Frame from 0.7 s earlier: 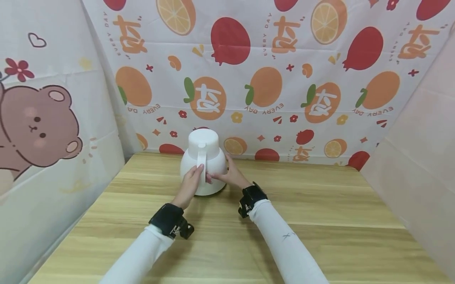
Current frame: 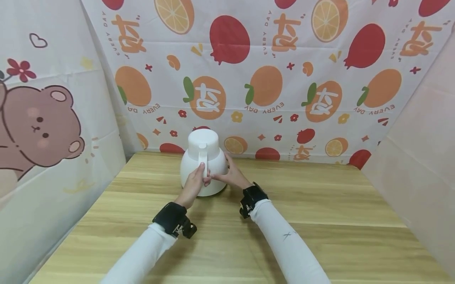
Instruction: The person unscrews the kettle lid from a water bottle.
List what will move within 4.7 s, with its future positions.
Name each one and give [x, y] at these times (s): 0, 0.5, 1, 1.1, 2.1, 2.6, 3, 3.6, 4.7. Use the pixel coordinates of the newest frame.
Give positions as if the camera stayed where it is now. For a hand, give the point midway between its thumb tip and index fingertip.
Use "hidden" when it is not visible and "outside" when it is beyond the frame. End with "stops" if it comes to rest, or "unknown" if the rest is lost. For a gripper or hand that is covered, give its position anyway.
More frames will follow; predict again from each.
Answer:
white kettle: [203, 169] [206, 172] [211, 179] [213, 180] [228, 191] [232, 197] [237, 202] [242, 204] [250, 213]
white kettle lid: [203, 138] [206, 140] [212, 146] [214, 147] [231, 157] [236, 162] [241, 165] [247, 169] [257, 178]
left hand: [194, 169] [196, 174] [204, 182] [207, 183] [226, 199] [231, 207] [236, 211] [241, 216] [252, 234]
right hand: [204, 163] [207, 166] [213, 173] [215, 174] [233, 185] [238, 192] unknown

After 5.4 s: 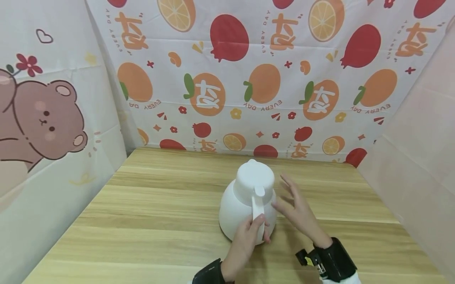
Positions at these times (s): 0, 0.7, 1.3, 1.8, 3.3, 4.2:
right hand: [264, 190] [241, 181] [242, 182] [244, 182] [230, 176] [233, 179]

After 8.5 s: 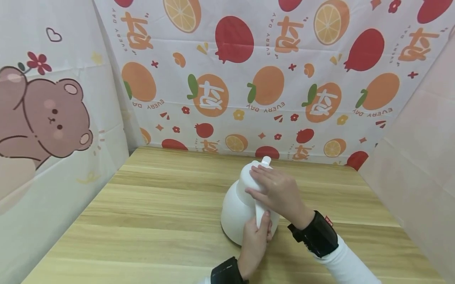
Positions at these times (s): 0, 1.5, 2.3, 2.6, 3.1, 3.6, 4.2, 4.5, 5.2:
right hand: [236, 183] [235, 183] [242, 187] [246, 188] [231, 174] [231, 180] [240, 188] [243, 190] [248, 190]

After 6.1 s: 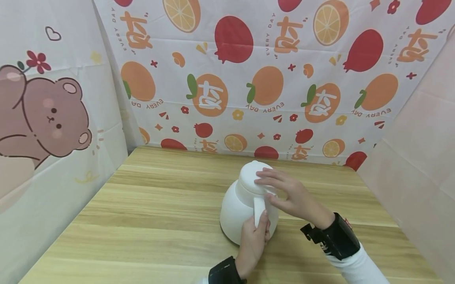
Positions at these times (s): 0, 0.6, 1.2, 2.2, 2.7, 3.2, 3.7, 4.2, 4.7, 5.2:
white kettle lid: [257, 175] [257, 175] [257, 176] [257, 174] [258, 173] [261, 172] [268, 170] [278, 169] [288, 172] [299, 180]
right hand: [250, 190] [259, 185] [244, 182] [239, 178] [240, 177] [245, 174] [252, 172] [263, 171] [274, 173] [286, 177]

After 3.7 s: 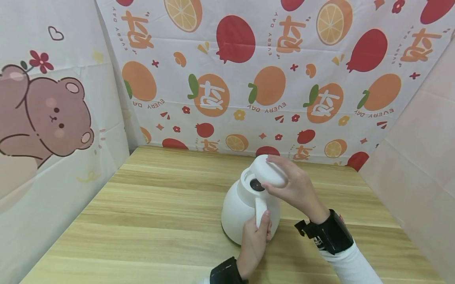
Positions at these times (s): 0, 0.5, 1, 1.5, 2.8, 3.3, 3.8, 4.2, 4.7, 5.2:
white kettle lid: [269, 171] [280, 171] [290, 174] [301, 182] [307, 196] [307, 207] [308, 207] [309, 208] [309, 214] [305, 218]
right hand: [254, 173] [264, 173] [276, 175] [288, 179] [300, 189] [303, 197] [303, 197] [300, 201] [300, 207] [298, 211]

